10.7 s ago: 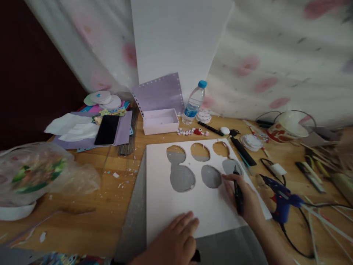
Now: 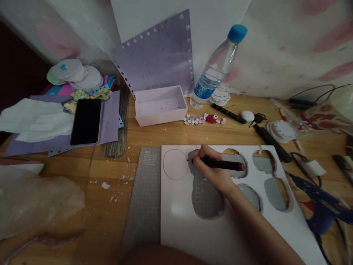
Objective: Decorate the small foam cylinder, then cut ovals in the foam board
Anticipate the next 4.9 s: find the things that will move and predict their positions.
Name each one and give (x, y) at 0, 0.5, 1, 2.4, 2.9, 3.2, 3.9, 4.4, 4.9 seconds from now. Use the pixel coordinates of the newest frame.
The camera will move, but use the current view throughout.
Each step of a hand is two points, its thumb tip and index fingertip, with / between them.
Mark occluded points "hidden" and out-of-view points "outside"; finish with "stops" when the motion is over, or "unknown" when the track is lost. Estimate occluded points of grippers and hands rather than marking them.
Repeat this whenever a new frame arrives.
black marker pen: (220, 164) (248, 168) outside outside outside outside outside outside (143, 153)
black utility knife: (272, 144) (272, 144) (272, 144) (272, 144) (272, 144) (272, 144) (272, 144) (272, 144) (263, 133)
right hand: (196, 157)/(205, 163) (216, 155)/(225, 165) outside/(345, 243) unknown

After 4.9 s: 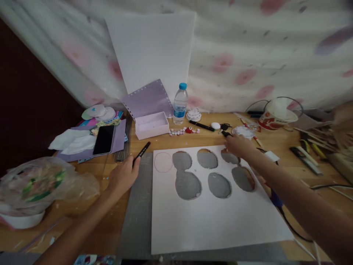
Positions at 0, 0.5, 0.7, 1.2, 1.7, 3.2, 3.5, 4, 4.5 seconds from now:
white foam board with oval holes: (212, 195) (212, 195) (210, 198) (212, 216) (212, 215) (204, 202) stops
black utility knife: (232, 137) (228, 132) (227, 130) (222, 178) (199, 170) (198, 166) (197, 167) (198, 168) (201, 173)
left hand: (139, 159)/(136, 166) (182, 199)/(186, 176) (191, 224)/(194, 193) (182, 245)/(191, 217) (226, 238)/(224, 201) (236, 205)/(235, 187) (237, 205)/(235, 187) (236, 205)/(234, 186) (234, 202)/(234, 185)

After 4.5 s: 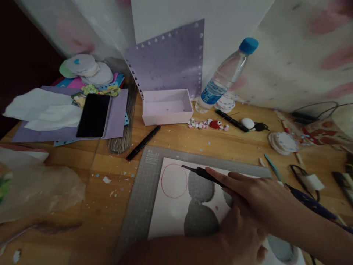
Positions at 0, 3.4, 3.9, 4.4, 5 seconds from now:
white foam board with oval holes: (218, 219) (218, 219) (218, 219) (218, 234) (237, 247)
black utility knife: (216, 180) (215, 199) (215, 204) (214, 210) (213, 221)
left hand: (270, 243)/(269, 217) (290, 240)/(268, 203) unknown
right hand: (238, 190)/(208, 169) (228, 213)/(214, 188) unknown

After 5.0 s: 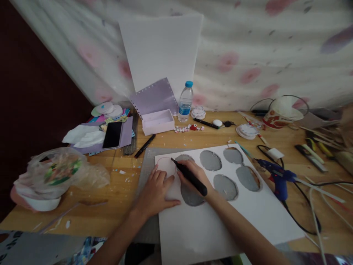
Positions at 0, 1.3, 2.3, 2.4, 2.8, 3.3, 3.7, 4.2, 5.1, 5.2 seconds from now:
white foam board with oval holes: (218, 202) (213, 188) (213, 188) (213, 188) (216, 190) (208, 201) (217, 202) (220, 201) (226, 200) (226, 200)
black utility knife: (190, 177) (197, 179) (197, 184) (197, 184) (221, 178) (263, 194) (229, 163) (234, 157) stops
right hand: (181, 172)/(178, 165) (185, 171)/(181, 165) (185, 173)/(182, 170) (185, 174)/(183, 171) (199, 170)/(197, 168) (242, 182)/(240, 178) (214, 157)/(214, 152) (224, 150)/(223, 149) (227, 148)/(225, 149) (227, 148)/(225, 149)

